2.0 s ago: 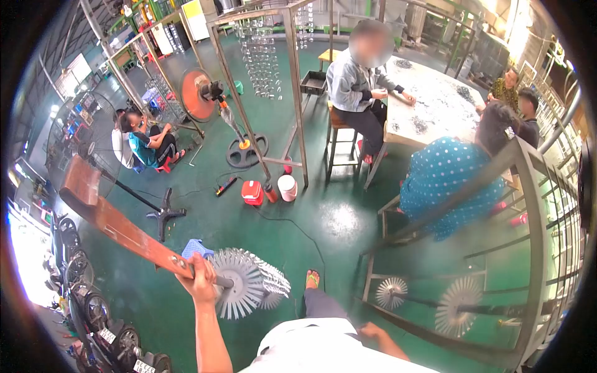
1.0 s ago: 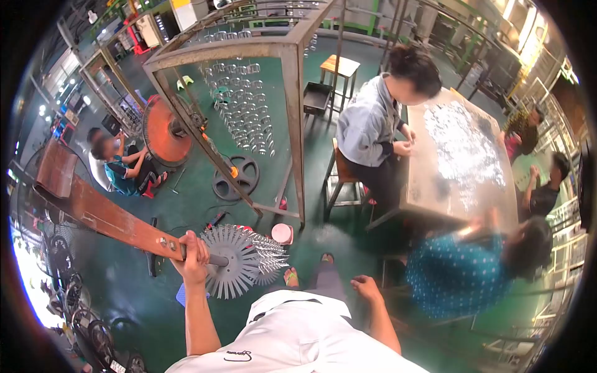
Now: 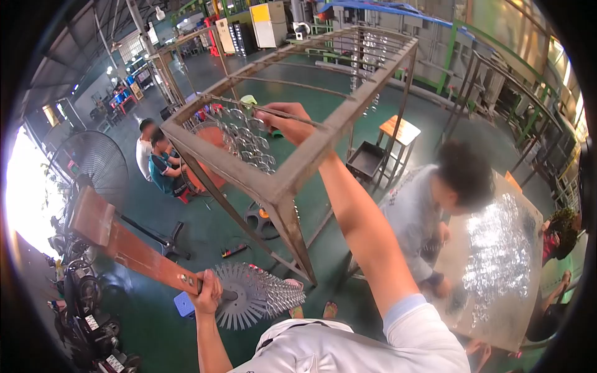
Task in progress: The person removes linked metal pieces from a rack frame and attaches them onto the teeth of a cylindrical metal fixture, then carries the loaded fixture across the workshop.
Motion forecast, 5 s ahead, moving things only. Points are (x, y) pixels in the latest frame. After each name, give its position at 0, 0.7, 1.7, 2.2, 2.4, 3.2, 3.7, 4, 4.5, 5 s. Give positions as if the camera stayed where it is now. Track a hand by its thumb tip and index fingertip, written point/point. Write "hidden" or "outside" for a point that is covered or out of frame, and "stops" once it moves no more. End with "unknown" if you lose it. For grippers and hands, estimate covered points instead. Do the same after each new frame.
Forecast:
toothed cylindrical metal fixture with copper hook: (234, 296) (233, 288) (228, 284) (235, 284) (240, 287) (247, 295) (250, 296) (244, 297) (244, 298) (235, 292)
chain of linked metal pieces: (264, 154) (271, 168) (319, 282) (294, 296) (291, 290) (290, 293) (292, 291) hidden hidden hidden
left hand: (204, 269)/(207, 290) (203, 274)/(207, 281) (199, 253)/(211, 276) (197, 260)/(209, 277) (207, 265)/(216, 281) (215, 273)/(223, 290) (218, 278)/(228, 291) (216, 278)/(224, 289) (219, 280)/(226, 291) (227, 285)/(217, 295)
right hand: (261, 115)/(256, 115) (269, 114)/(263, 111) (329, 275)/(329, 270) (306, 305)/(306, 299) (302, 304)/(303, 299) (293, 305)/(292, 300) (294, 306)/(296, 298) (316, 283)/(317, 274) (266, 115)/(263, 113) (251, 107)/(247, 106)

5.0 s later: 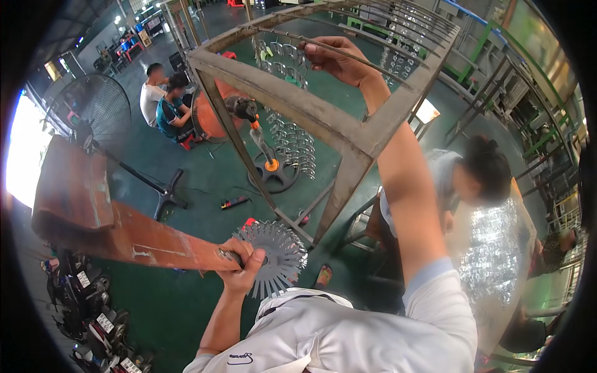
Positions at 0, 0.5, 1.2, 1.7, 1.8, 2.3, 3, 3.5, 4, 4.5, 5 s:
toothed cylindrical metal fixture with copper hook: (266, 258) (266, 256) (266, 252) (267, 255) (266, 256) (268, 255) (271, 252) (269, 252) (259, 252) (257, 250) (284, 257)
chain of linked metal pieces: (309, 133) (313, 139) (367, 233) (333, 268) (322, 266) (306, 250) (304, 248) hidden hidden hidden hidden
chain of linked metal pieces: hidden hidden hidden hidden hidden hidden hidden (301, 146) (297, 124) (294, 120) (339, 144)
left hand: (258, 250)/(243, 262) (245, 239)/(239, 255) (235, 230)/(240, 251) (235, 228)/(241, 250) (234, 227)/(240, 249) (234, 228)/(242, 246) (236, 226)/(243, 249) (239, 226)/(241, 245) (234, 230)/(236, 249) (233, 232)/(234, 250) (223, 219)/(226, 245)
right hand: (311, 48)/(304, 47) (334, 56)/(327, 54) (375, 225)/(377, 219) (344, 271)/(346, 266) (333, 275)/(334, 269) (306, 266)/(306, 259) (304, 264)/(305, 255) (371, 179)/(370, 177) (302, 41)/(295, 41) (300, 42)/(293, 41) (350, 74)/(345, 76)

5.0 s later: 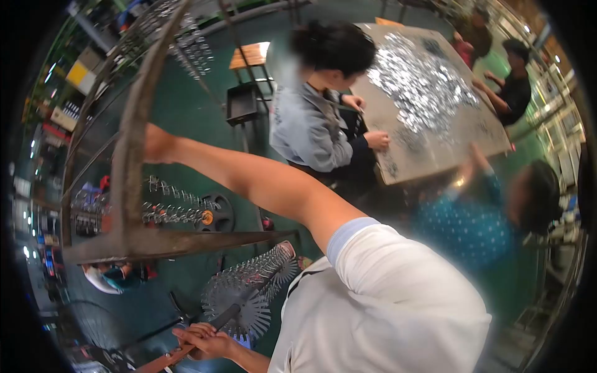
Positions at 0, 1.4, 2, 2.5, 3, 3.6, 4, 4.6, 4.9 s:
toothed cylindrical metal fixture with copper hook: (236, 307) hidden hidden (260, 294) (226, 304) (219, 317) (221, 319) (225, 321) (226, 321)
chain of linked metal pieces: (177, 193) hidden hidden hidden (288, 251) (264, 269) stops

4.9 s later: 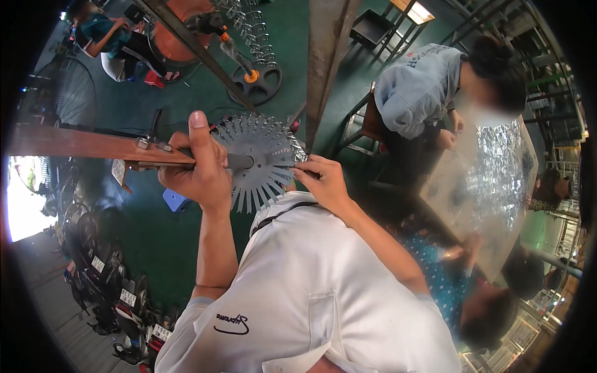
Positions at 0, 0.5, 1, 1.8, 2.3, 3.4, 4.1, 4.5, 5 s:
toothed cylindrical metal fixture with copper hook: (251, 161) (251, 161) (249, 162) (234, 171) (233, 158) (224, 154) (214, 157) (213, 161) (209, 172)
chain of linked metal pieces: hidden hidden hidden (247, 8) (247, 8) outside (359, 118) (339, 171) (289, 152)
left hand: (195, 115)/(205, 155) (197, 116)/(203, 158) (200, 122)/(207, 163) (224, 147)/(211, 175) (218, 137)/(210, 171) (198, 137)/(192, 168) (181, 126)/(191, 162) (174, 125)/(189, 162) (165, 125)/(179, 170)
right hand: (296, 173)/(296, 166) (296, 174)/(296, 168) (304, 174)/(307, 165) (225, 187)/(219, 163) outside outside (377, 92)/(380, 84) (361, 163)/(363, 157) (298, 166)/(297, 157)

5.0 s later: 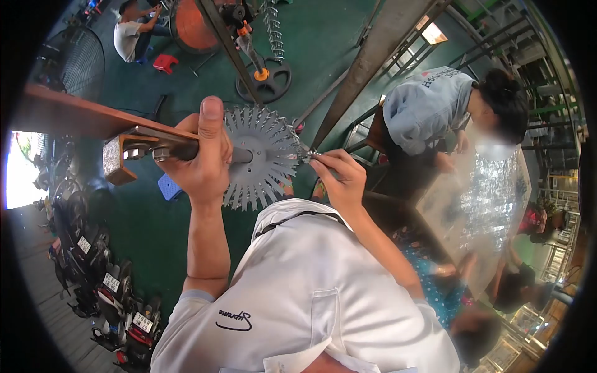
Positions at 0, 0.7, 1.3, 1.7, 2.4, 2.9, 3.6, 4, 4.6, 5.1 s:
toothed cylindrical metal fixture with copper hook: (250, 156) (238, 149) (233, 136) (229, 127) (233, 131) (243, 133) (255, 140) (254, 143) (249, 136) (246, 128)
chain of linked metal pieces: (304, 151) (291, 145) hidden hidden hidden hidden hidden hidden hidden hidden
chain of linked metal pieces: (273, 28) (273, 28) (273, 28) (271, 13) (289, 7) (315, 74) (344, 173) (302, 149) (297, 146) hidden
left hand: (212, 100)/(215, 150) (198, 103)/(207, 147) (196, 106)/(204, 146) (188, 105)/(194, 146) (190, 107)/(198, 145) (202, 103)/(209, 143) (217, 99)/(223, 143) (221, 98)/(217, 145) (212, 97)/(217, 140) (209, 97)/(214, 136)
right hand: (317, 165)/(317, 157) (293, 156)/(294, 146) outside outside outside (398, 53)/(402, 48) (370, 174)/(373, 170) (315, 162)/(317, 154) (300, 154)/(300, 144) (368, 114)/(370, 114)

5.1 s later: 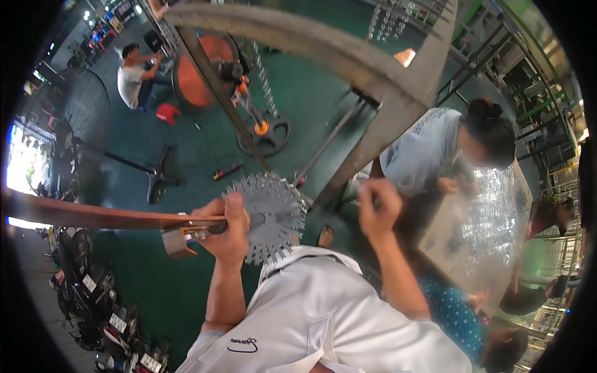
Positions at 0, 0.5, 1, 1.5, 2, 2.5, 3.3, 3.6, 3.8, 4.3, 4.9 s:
toothed cylindrical metal fixture with copper hook: (262, 217) (263, 213) (255, 214) (262, 220) (283, 228) (301, 233) (294, 235) (294, 235) (294, 234) (285, 223) (252, 220)
chain of linked metal pieces: (264, 79) (261, 86) (257, 83) (252, 41) (329, 96) (339, 167) (307, 202) (305, 201) (302, 201) hidden hidden
left hand: (228, 192)/(235, 223) (225, 192)/(232, 224) (218, 195)/(227, 226) (214, 194)/(222, 219) (223, 180)/(228, 203) (241, 184)/(241, 218) (241, 185)/(245, 225) (241, 184)/(248, 226) (239, 185)/(244, 227) (200, 184)/(215, 218) (152, 169)/(174, 208)
right hand: (364, 185)/(365, 185) outside outside outside (402, 67)/(400, 63) (421, 185)/(428, 179) (333, 240)/(338, 233) (317, 231)/(321, 224) (313, 229)/(315, 223) (359, 221)/(360, 215) (371, 251)/(371, 248)

